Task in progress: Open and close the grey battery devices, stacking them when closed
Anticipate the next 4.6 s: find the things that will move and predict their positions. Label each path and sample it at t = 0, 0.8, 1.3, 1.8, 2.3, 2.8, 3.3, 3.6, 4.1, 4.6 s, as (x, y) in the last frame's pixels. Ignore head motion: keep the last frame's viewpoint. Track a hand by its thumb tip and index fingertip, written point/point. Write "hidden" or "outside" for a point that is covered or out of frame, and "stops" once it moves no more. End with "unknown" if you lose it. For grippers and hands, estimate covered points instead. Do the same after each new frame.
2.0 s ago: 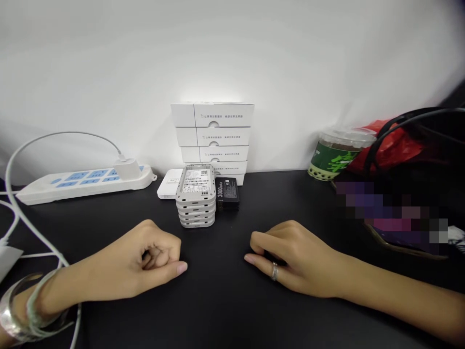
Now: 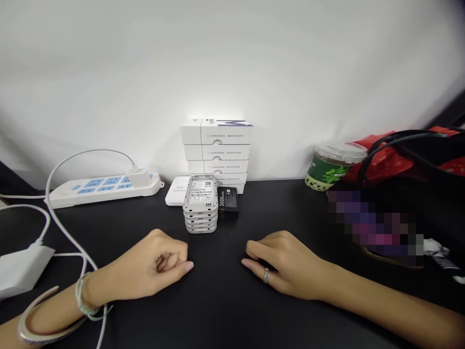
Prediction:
grey open-backed device: (201, 192) (201, 192) (201, 192) (200, 199) (227, 280) (231, 276) (231, 278) (231, 279) (271, 244) (254, 209)
black 3000mAh battery: (227, 198) (227, 198) (227, 198) (227, 198) (227, 198) (238, 202) (229, 260) (230, 274) (271, 239) (254, 207)
left hand: (191, 262)/(164, 273) (192, 264)/(165, 273) (197, 207)/(190, 181) (204, 226)/(202, 173) (232, 341)/(231, 249) outside/(224, 233) (229, 343)/(218, 213) outside/(218, 217) (217, 326)/(227, 247) (199, 225)/(199, 181)
right hand: (246, 264)/(260, 272) (245, 261)/(260, 271) (247, 262)/(261, 271) (248, 265)/(262, 274) (248, 207)/(261, 211) (241, 199)/(244, 189) (233, 261)/(229, 238) outside/(216, 243) (280, 288)/(264, 223) (260, 237)/(255, 199)

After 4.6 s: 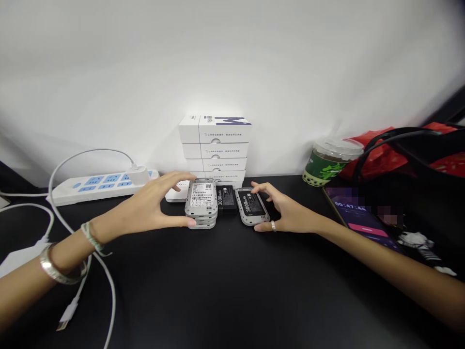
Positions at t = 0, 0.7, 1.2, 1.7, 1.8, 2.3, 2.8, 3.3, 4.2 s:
grey open-backed device: (201, 197) (198, 211) (222, 283) (224, 281) (224, 281) (225, 279) (228, 281) (284, 205) (274, 204)
black 3000mAh battery: (225, 197) (225, 197) (225, 197) (227, 200) (236, 206) (219, 271) (226, 275) (283, 202) (273, 201)
left hand: (198, 221)/(198, 179) (198, 239)/(199, 174) outside/(232, 246) outside/(218, 249) (207, 346)/(212, 256) (217, 348)/(211, 252) outside/(212, 255) (208, 309)/(194, 286) (203, 226)/(201, 184)
right hand: (257, 232)/(252, 195) (270, 235)/(271, 201) (233, 221)/(226, 191) (234, 215)/(234, 195) (242, 223)/(243, 200) (236, 314)/(227, 255) outside/(213, 246) (291, 224)/(301, 189) (285, 250)/(284, 223)

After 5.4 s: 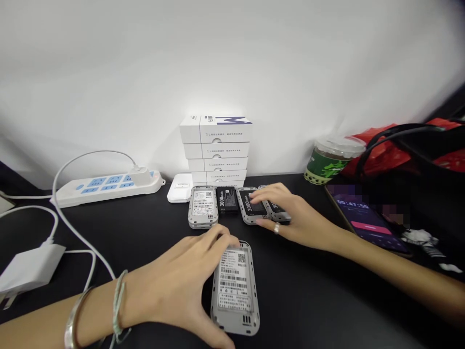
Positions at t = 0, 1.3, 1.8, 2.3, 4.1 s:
grey open-backed device: (235, 286) (239, 275) (251, 283) (274, 257) (260, 261)
black 3000mAh battery: (227, 199) (238, 269) (251, 278) (274, 252) (263, 259)
grey open-backed device: (203, 205) (203, 205) (203, 205) (203, 204) (229, 265)
black 3000mAh battery: hidden (227, 200) (227, 200) (227, 200) (227, 253)
left hand: outside/(240, 248) (231, 336)/(219, 256) outside/(220, 263) (202, 230)/(205, 186) (225, 314)/(210, 248)
right hand: (257, 221)/(250, 205) (246, 292)/(236, 258) (260, 337)/(232, 256) (281, 291)/(264, 228) (231, 297)/(218, 236)

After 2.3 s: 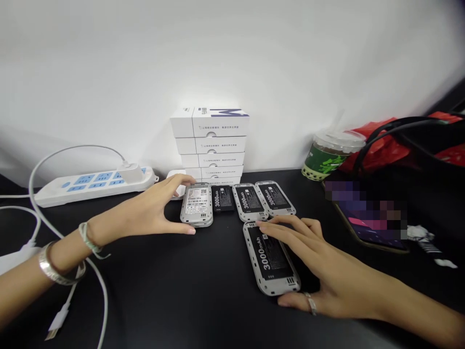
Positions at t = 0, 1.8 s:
grey open-backed device: (270, 257) (256, 262)
black 3000mAh battery: (270, 252) (259, 260)
grey open-backed device: (197, 203) (224, 267)
black 3000mAh battery: (222, 199) (221, 254)
left hand: (196, 229)/(199, 183) (219, 318)/(204, 248)
right hand: (277, 291)/(260, 227) (226, 301)/(212, 237)

